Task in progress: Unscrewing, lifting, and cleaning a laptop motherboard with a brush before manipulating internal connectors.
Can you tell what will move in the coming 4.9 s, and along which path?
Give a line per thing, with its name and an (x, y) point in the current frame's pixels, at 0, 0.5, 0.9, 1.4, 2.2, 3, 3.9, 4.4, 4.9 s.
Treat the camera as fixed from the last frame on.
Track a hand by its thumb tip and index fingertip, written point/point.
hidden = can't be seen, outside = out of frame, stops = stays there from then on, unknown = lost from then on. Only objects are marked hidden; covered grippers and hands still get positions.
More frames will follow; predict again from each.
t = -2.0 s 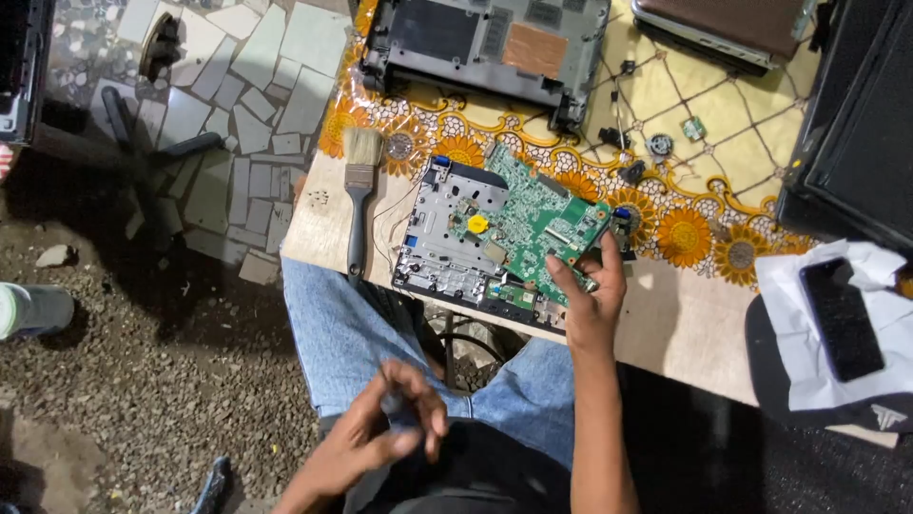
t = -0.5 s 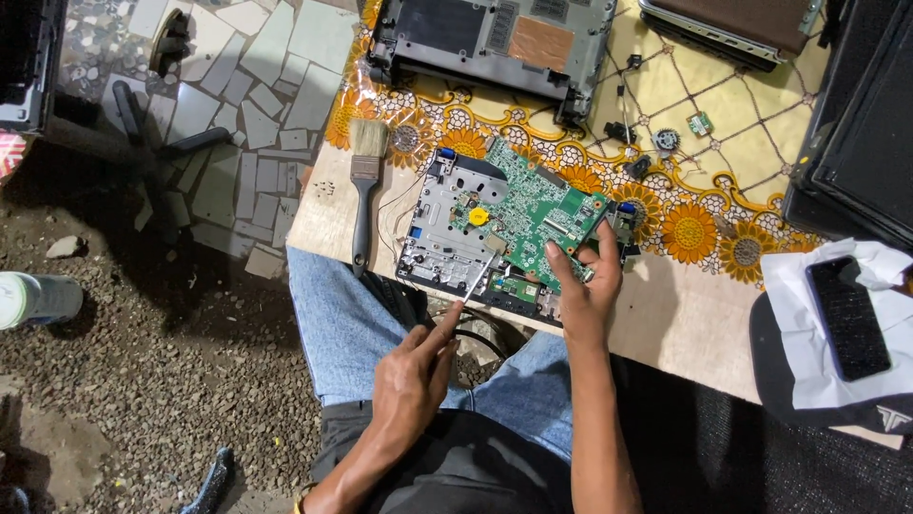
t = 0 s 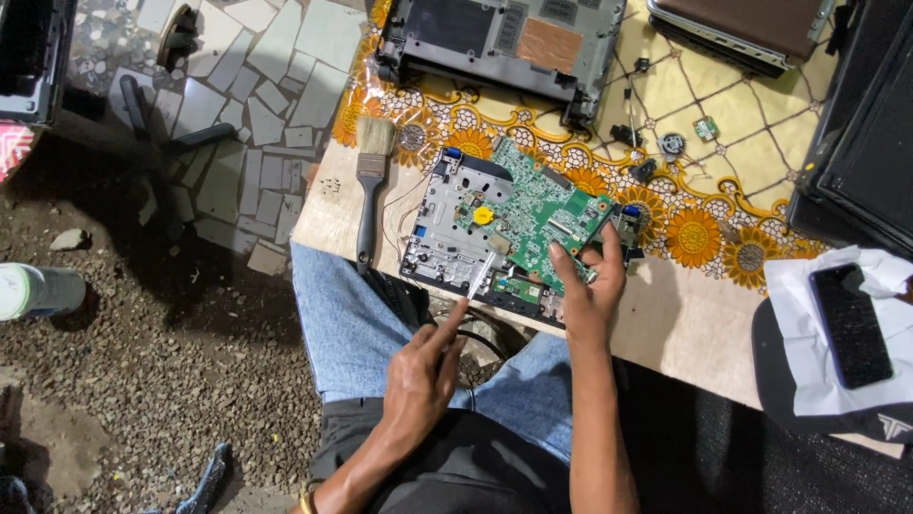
green laptop motherboard: (542, 214) (541, 220) (538, 221) (539, 220) (541, 220) (543, 214) (568, 214) (575, 222) (593, 253)
blue-handled screwdriver: (461, 311) (460, 308) (470, 316) (469, 310) (449, 293) (455, 286) (456, 296) (456, 303) (485, 296)
left hand: (460, 343)/(463, 302) (461, 342)/(465, 304) (469, 350)/(473, 311) (469, 345)/(472, 305) (452, 326)/(451, 282) (462, 318)/(461, 277) (473, 329)/(464, 277) (475, 333)/(479, 327) (525, 343)/(527, 285)
right hand: (557, 251)/(596, 217) (556, 256)/(586, 220) (553, 256)/(589, 217) (553, 255)/(584, 218) (556, 253)/(585, 216) (562, 243)/(590, 212) (599, 249)/(598, 229) (606, 259)/(596, 228) (612, 269)/(615, 224)

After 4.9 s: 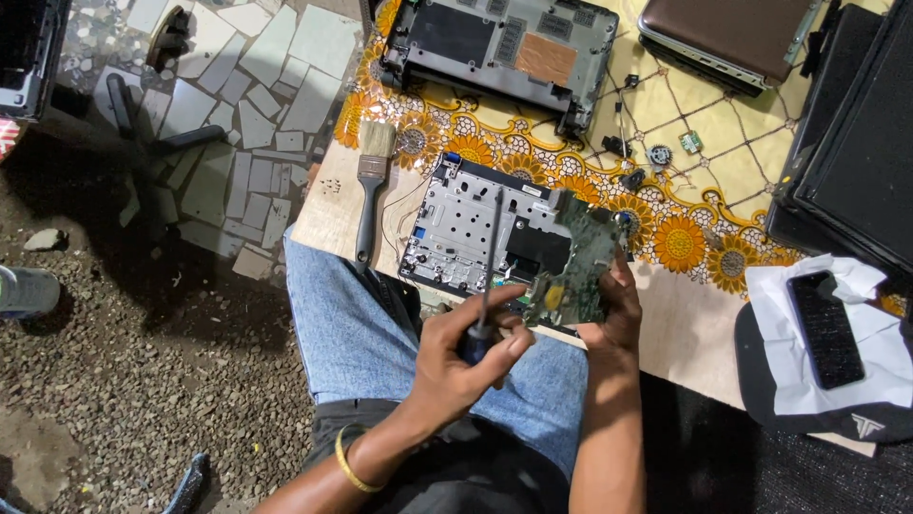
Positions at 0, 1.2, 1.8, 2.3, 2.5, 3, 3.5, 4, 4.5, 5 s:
green laptop motherboard: (582, 261) (519, 238) (515, 240) (519, 250) (545, 260) (639, 258) (657, 273) (662, 282) (639, 266) (567, 244)
blue-handled screwdriver: (485, 297) (473, 274) (464, 257) (436, 251) (414, 259) (470, 317) (587, 280) (696, 246) (680, 259) (665, 273)
gray-handled paintbrush: (371, 186) (371, 186) (371, 186) (371, 186) (371, 186) (371, 186) (371, 186) (371, 186) (371, 186) (352, 192)
left hand: (523, 343)/(525, 286) (509, 297)/(508, 264) (497, 285)/(497, 259) (467, 271)/(472, 247) (446, 272)/(454, 258) (494, 316)/(483, 277) (632, 379)/(650, 338) (674, 360)/(671, 359) (502, 333)/(512, 315) (391, 270)/(363, 242)
right hand: (601, 276)/(603, 234) (520, 284)/(522, 260) (525, 274)/(514, 251) (493, 261)/(506, 234) (627, 248)/(648, 237) (664, 317)/(698, 269) (684, 345)/(740, 291) (679, 352)/(750, 325) (652, 329)/(714, 289) (593, 269)/(610, 248)

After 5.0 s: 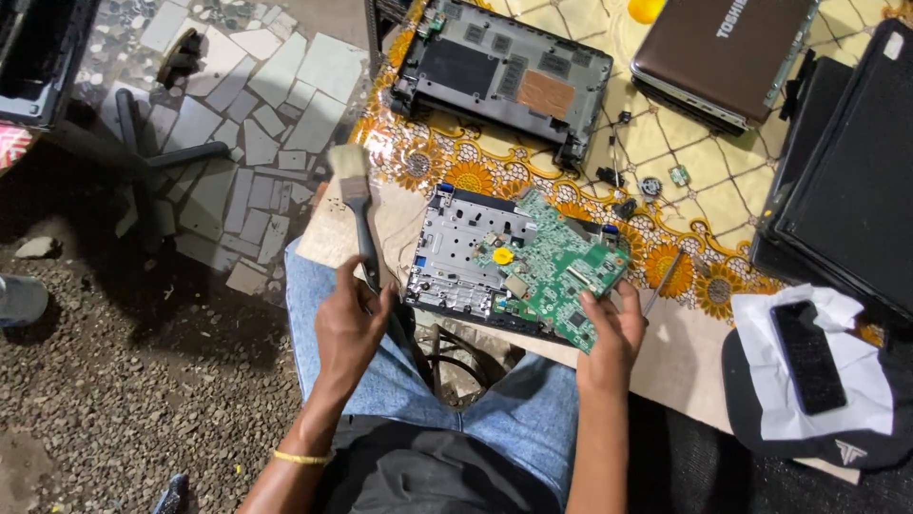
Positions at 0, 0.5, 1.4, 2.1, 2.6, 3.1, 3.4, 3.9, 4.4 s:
green laptop motherboard: (561, 268) (552, 274) (546, 280) (575, 263) (567, 271) stops
gray-handled paintbrush: (359, 210) (341, 195) (501, 297) (598, 379) (590, 299) (588, 295) (585, 353) (537, 333) (481, 294)
left hand: (388, 287)/(363, 258) (313, 259)/(302, 240) (507, 348)/(508, 293) (575, 435)/(587, 407) (576, 358)/(583, 333) (545, 357)/(553, 335) (557, 386)/(564, 368) (514, 386)/(526, 372) (461, 347)/(472, 331)
right hand: (585, 293)/(602, 274) (572, 295)/(595, 276) (582, 293)/(588, 280) (635, 307)/(617, 310) (654, 317)/(624, 285) (648, 323)/(619, 289) (594, 319)/(637, 317) (642, 312)/(625, 288) (633, 313)/(625, 290)

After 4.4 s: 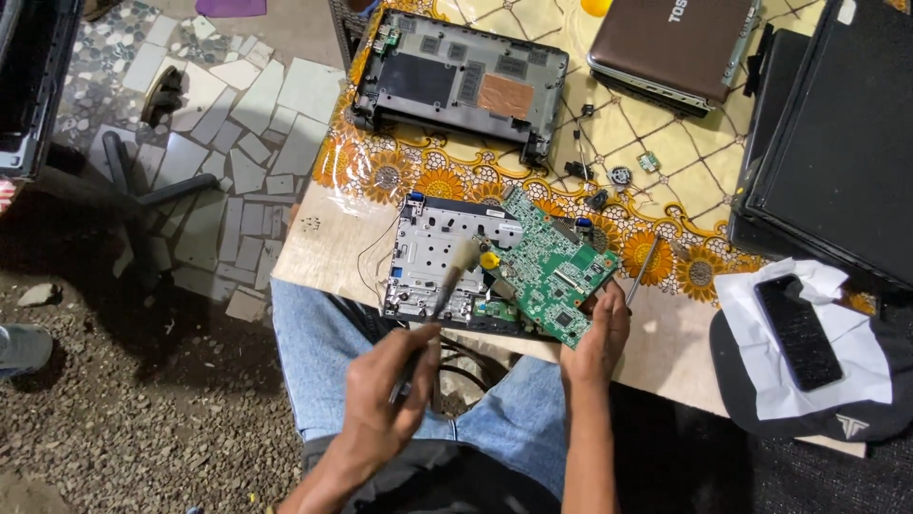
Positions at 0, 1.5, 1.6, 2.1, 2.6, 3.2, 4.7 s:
green laptop motherboard: (551, 266) (533, 246) (526, 249) (511, 273) (482, 338) (516, 286) (542, 270)
gray-handled paintbrush: (441, 300) (356, 221) stops
left hand: (433, 353)/(444, 335) (368, 261)/(356, 232) (362, 261)/(352, 233) (486, 311)/(480, 294) (441, 311)/(465, 308) (461, 294)/(458, 260) (495, 292)/(499, 272)
right hand: (613, 299)/(606, 276) (560, 282)/(564, 286) (556, 286)/(557, 297) (545, 323)/(531, 315) (568, 324)/(579, 294) (574, 335)/(588, 315) (616, 328)/(621, 305)

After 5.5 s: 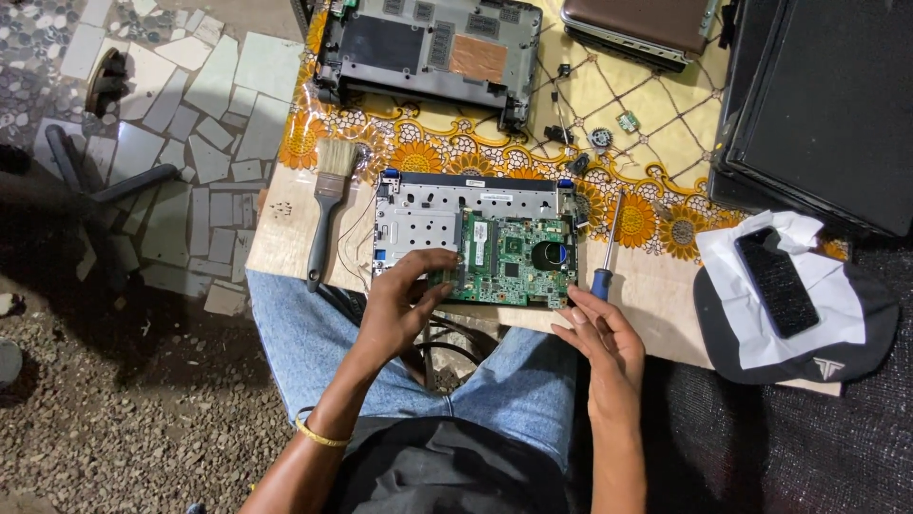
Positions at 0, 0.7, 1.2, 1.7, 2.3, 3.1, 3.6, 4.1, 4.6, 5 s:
left hand: (449, 289)/(458, 264) (470, 287)/(477, 262) (467, 298)/(477, 269) (466, 300)/(480, 274) (471, 297)/(482, 272) (474, 290)/(479, 270) (468, 292)/(470, 270) (463, 285)/(463, 265) (455, 287)/(455, 266) (449, 286)/(451, 268)
right hand: (578, 317)/(574, 296) (590, 307)/(591, 288) (586, 306)/(585, 289) (574, 309)/(580, 287) (585, 242)/(584, 216) (563, 268)/(574, 230) (566, 272)/(569, 259) (571, 270)/(575, 267) (560, 277)/(566, 273) (557, 274)/(560, 267)

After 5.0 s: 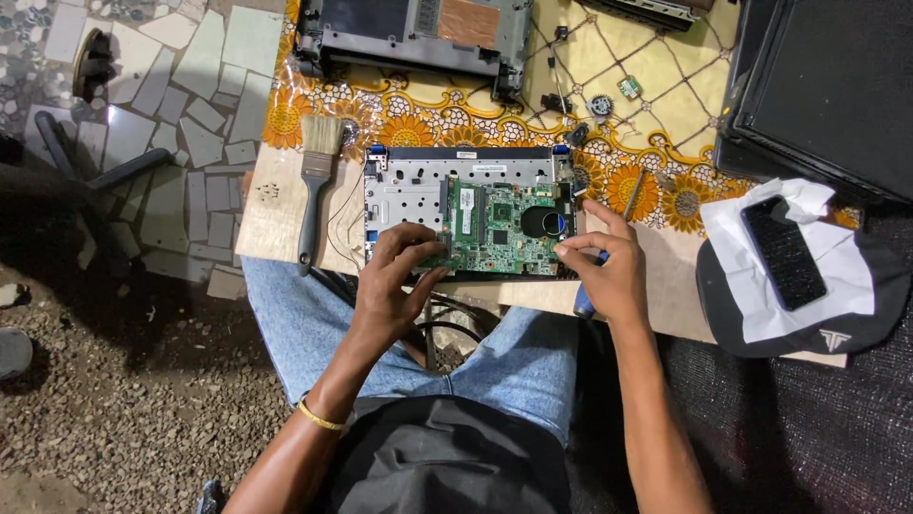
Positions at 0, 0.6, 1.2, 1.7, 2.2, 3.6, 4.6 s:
green laptop motherboard: (495, 228) (493, 223) (494, 229) (515, 227) (516, 216) stops
left hand: (446, 266)/(446, 247) (443, 263)/(448, 245) (451, 268)/(463, 256) (473, 264)/(487, 253) (484, 257)/(489, 249) (513, 254)/(515, 231) (505, 263)/(501, 227)
right hand: (559, 249)/(562, 242) (556, 244)/(561, 234) (557, 245)/(561, 244) (580, 249)/(585, 244) (580, 233)/(588, 226) (574, 237)/(584, 234) (567, 242)/(583, 238)

